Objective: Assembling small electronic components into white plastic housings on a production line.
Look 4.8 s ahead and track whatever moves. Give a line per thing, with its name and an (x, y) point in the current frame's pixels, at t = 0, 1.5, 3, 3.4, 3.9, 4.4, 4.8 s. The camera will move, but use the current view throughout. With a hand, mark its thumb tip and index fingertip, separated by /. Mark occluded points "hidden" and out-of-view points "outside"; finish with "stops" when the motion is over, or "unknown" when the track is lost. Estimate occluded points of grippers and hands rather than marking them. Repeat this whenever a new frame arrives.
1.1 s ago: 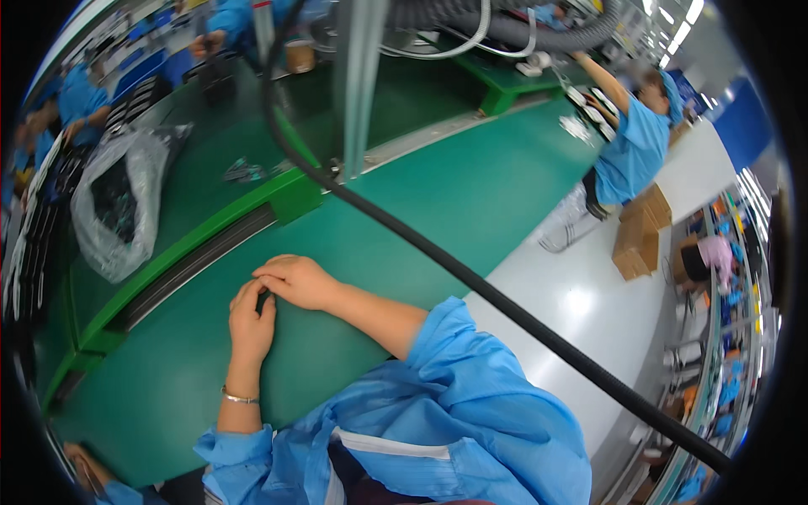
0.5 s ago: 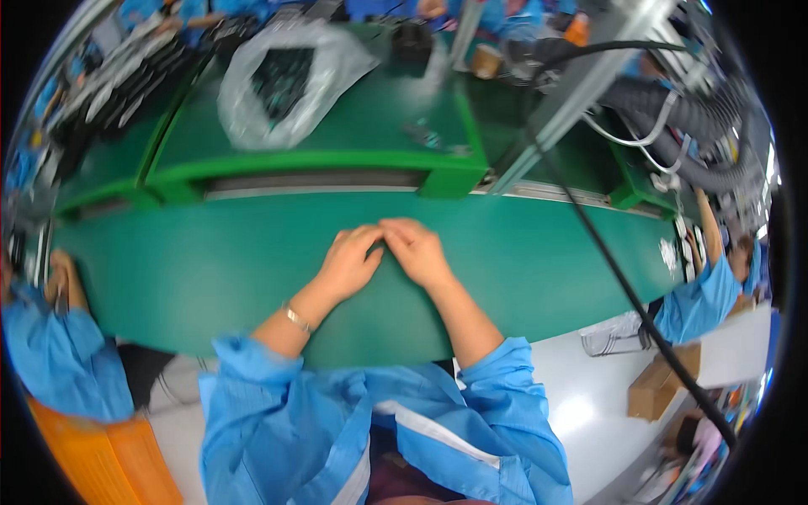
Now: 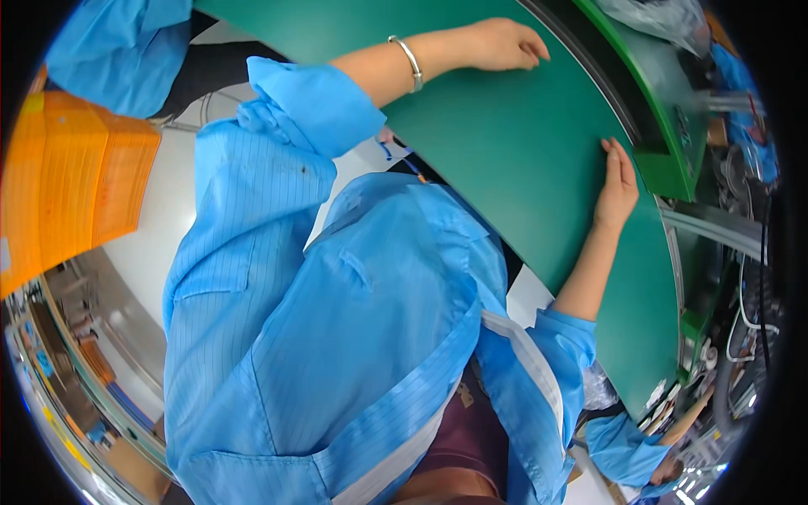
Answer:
right hand: (614, 152)/(611, 141) (592, 153)/(595, 142) (585, 151)/(588, 141) (578, 152)/(579, 140) (577, 152)/(578, 135) (575, 150)/(578, 132) (571, 145)/(574, 129)

